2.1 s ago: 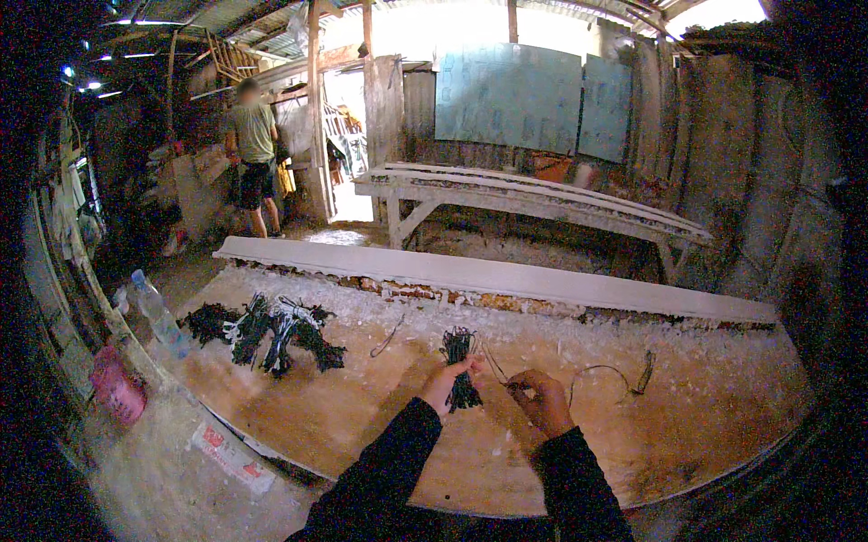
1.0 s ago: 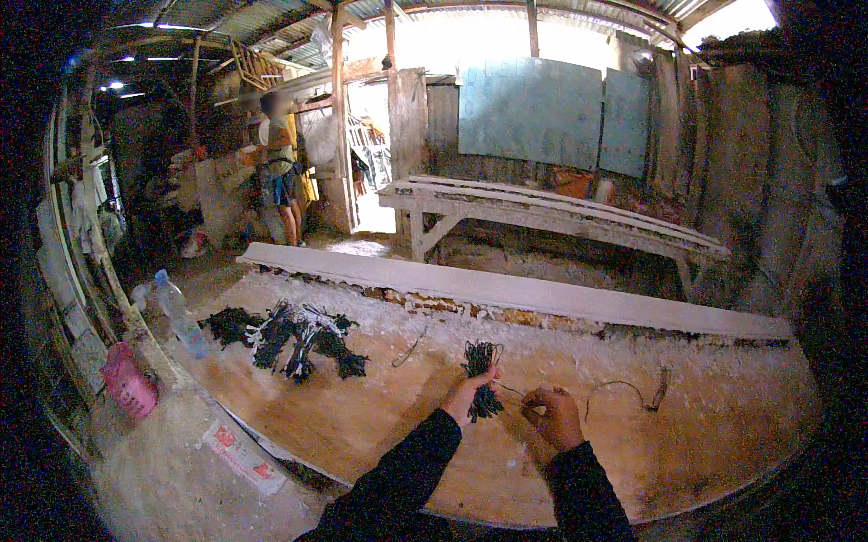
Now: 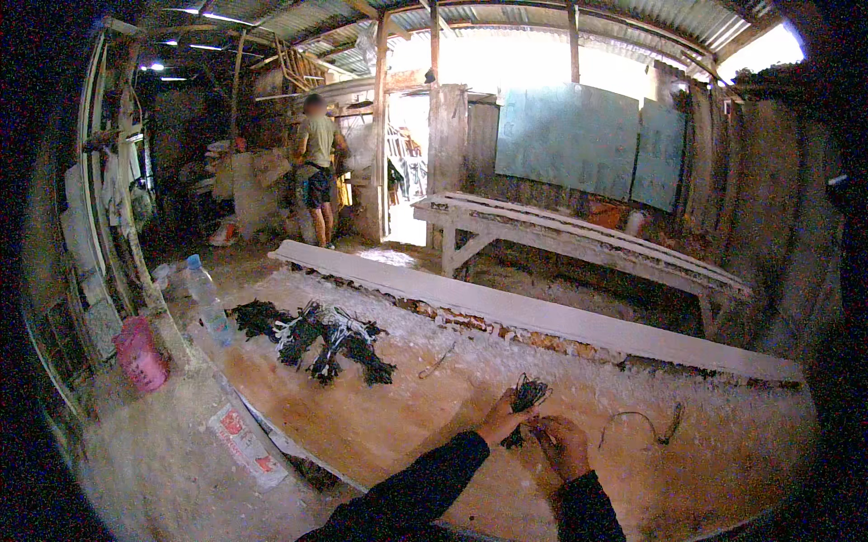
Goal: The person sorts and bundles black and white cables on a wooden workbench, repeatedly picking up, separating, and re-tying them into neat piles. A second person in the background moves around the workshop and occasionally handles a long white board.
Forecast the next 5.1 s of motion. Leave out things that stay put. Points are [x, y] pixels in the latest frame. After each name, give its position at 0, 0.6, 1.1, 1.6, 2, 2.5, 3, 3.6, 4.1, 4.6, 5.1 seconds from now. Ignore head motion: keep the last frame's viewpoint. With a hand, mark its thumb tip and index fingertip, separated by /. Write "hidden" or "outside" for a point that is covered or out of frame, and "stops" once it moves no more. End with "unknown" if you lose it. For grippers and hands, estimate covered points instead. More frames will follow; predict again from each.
small black cable bundle: [522, 411] [531, 418] [526, 429] [525, 432] [527, 431] stops
left hand: [535, 408]/[529, 394] [531, 423]/[532, 410] [531, 438]/[539, 415] [520, 437]/[530, 417] [530, 431]/[540, 413] [529, 433]/[532, 420] [528, 430]/[539, 415] [530, 433]/[537, 415] [529, 433]/[533, 415] [533, 429]/[538, 411] [534, 427]/[534, 413]

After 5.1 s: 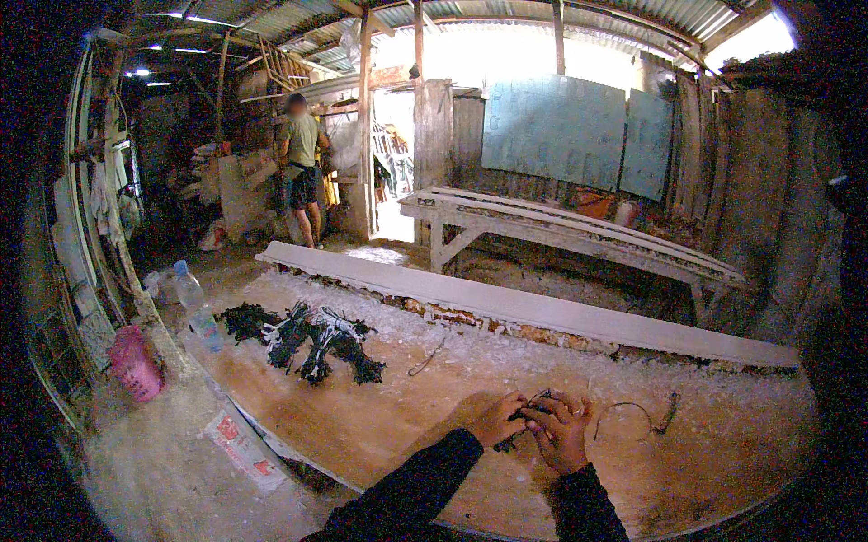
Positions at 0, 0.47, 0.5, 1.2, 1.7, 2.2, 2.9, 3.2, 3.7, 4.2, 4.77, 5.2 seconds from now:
left hand: [527, 421]/[527, 407] [523, 412]/[517, 410] [522, 413]/[516, 412] [532, 423]/[529, 415] [533, 419]/[528, 413] [524, 414]/[527, 406] [530, 413]/[534, 401] [532, 419]/[535, 401] [528, 416]/[535, 390] [528, 415]/[537, 385] [529, 415]/[535, 383] [511, 403]/[511, 372]
right hand: [530, 425]/[525, 414] [533, 422]/[531, 411] [533, 422]/[531, 412] [539, 422]/[538, 410] [545, 417]/[543, 409] [540, 424]/[538, 412] [541, 419]/[543, 410] [541, 421]/[543, 413] [534, 424]/[534, 407] [533, 422]/[537, 413] [534, 427]/[537, 420] [523, 430]/[527, 422]

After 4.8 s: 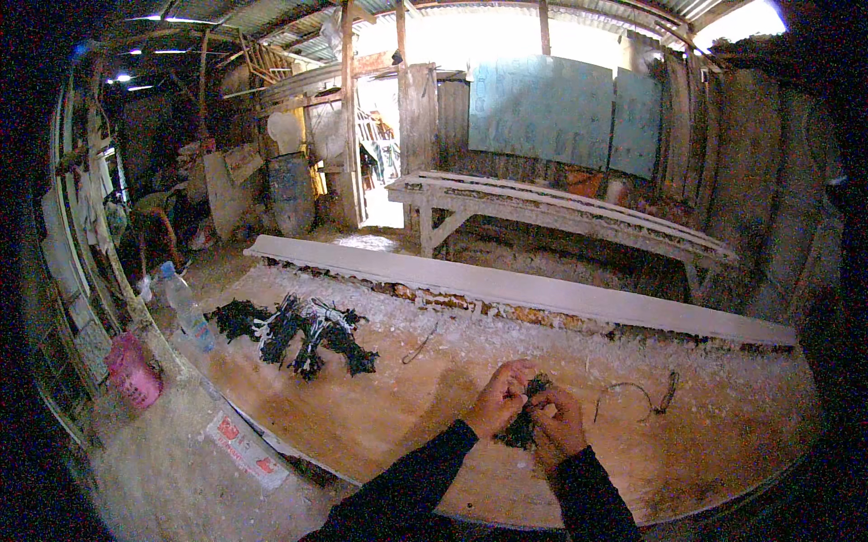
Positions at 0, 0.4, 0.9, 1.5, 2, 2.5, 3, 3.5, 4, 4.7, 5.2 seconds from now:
small black cable bundle: [526, 412] [527, 419] [531, 408] [513, 422] [525, 430] [525, 418] [509, 435] [354, 386] [338, 391] stops
black and white cable bunch: [309, 344] [309, 344] [309, 344] [309, 344] [309, 344] [304, 335] [301, 341] [300, 350] [298, 357] [347, 392] [556, 405]
left hand: [526, 400]/[531, 366] [507, 388]/[506, 356] [532, 400]/[526, 391] [517, 385]/[506, 369] [392, 351]/[388, 344] [311, 343]/[306, 336] [288, 341]/[282, 342] [298, 366]/[300, 365] [305, 360]/[289, 358] [354, 404]/[330, 374] [460, 407]/[465, 388]
right hand: [532, 412]/[535, 404] [521, 415]/[524, 406] [532, 411]/[535, 399] [520, 411]/[523, 406] [523, 418]/[529, 411] [523, 412]/[527, 406] [475, 414]/[484, 407] [325, 391]/[330, 367] [327, 423]/[321, 403] [358, 419]/[357, 397] [569, 411]/[568, 397]

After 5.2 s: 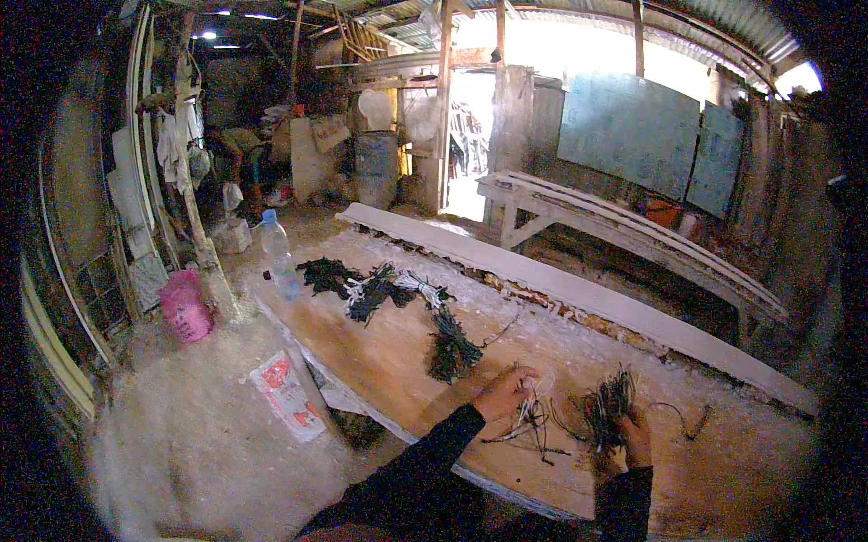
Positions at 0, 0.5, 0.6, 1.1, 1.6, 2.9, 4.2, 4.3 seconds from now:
small black cable bundle: [452, 356] [452, 356] [452, 356] [432, 328] [415, 326] stops
thick dark cable bundle: [449, 329] [449, 329] [449, 329] [419, 302] [352, 265] [575, 354] [600, 384] [600, 384]
left hand: [526, 392]/[535, 376] [561, 395]/[574, 380] [533, 380]/[546, 364] [419, 337]/[413, 303] [343, 289]/[337, 256] [557, 372]/[554, 358] [566, 404]/[587, 384] [566, 405]/[586, 384]
right hand: [618, 415]/[619, 403] [624, 416]/[623, 412] [626, 415]/[629, 409] [628, 419]/[637, 412] [628, 421]/[635, 416] [596, 393]/[599, 386] [587, 409]/[590, 396] [587, 411]/[589, 398]

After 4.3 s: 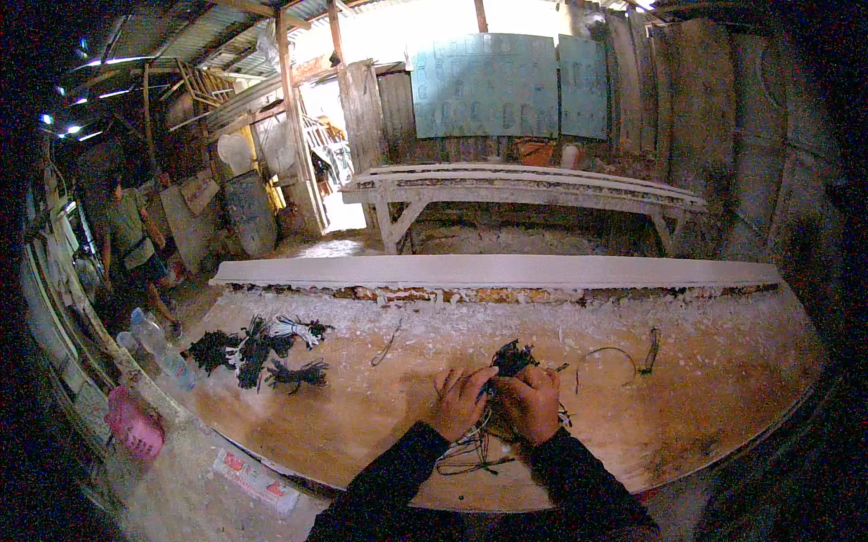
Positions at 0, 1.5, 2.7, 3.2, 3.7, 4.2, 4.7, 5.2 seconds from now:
thick dark cable bundle: [503, 367] [488, 387] [479, 379] stops
few thin black cables: hidden hidden [516, 374] [516, 367] [519, 361] [423, 332] [407, 330] [421, 332]
left hand: [484, 394]/[494, 368] [476, 373]/[475, 363] [486, 390]/[494, 379] [498, 385]/[502, 366] [516, 383]/[519, 366] [421, 320]/[433, 319] [401, 317]/[416, 313] [419, 320]/[435, 320]
right hand: [506, 395]/[501, 383] [524, 361]/[527, 358] [529, 367]/[536, 356] [534, 357]/[542, 356] [533, 357]/[538, 355] [523, 376]/[531, 359] [488, 452]/[474, 446] [478, 446]/[466, 434]

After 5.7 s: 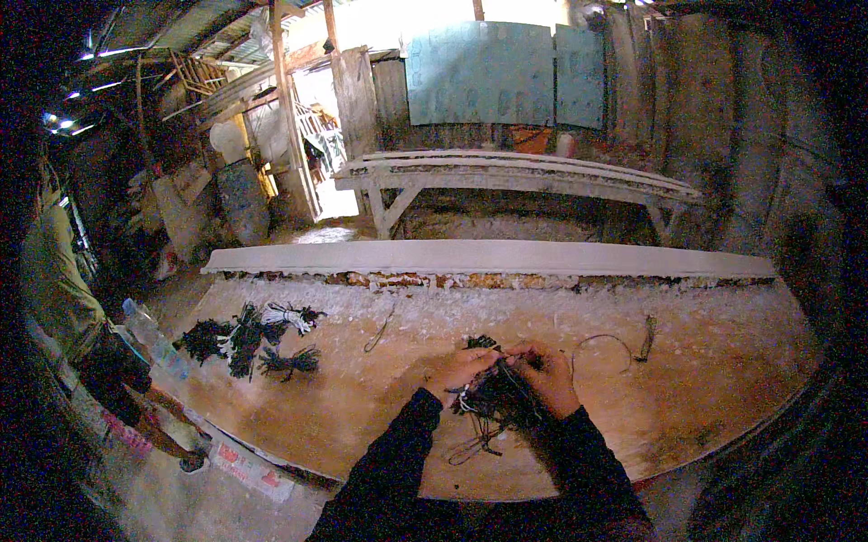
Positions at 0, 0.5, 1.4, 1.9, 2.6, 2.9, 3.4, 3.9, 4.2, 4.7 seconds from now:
few thin black cables: [494, 355] [499, 361] [490, 348] [501, 352] [463, 341] [438, 340] [424, 347] [440, 349] [440, 349] [465, 370]
left hand: [498, 350]/[507, 358] [506, 373]/[510, 365] [495, 346]/[509, 341] [501, 351]/[517, 348] [458, 329]/[470, 338] [430, 325]/[439, 336] [419, 335]/[427, 345] [435, 340]/[443, 350] [435, 339]/[444, 349] [491, 377]/[480, 377]
right hand: [509, 363]/[510, 356] [518, 357]/[518, 347] [491, 375]/[496, 354] [496, 376]/[493, 359] [491, 376]/[495, 374] [480, 388]/[483, 378] [490, 403]/[491, 394] [547, 336]/[551, 331] [518, 356]/[525, 347] [503, 370]/[511, 360]

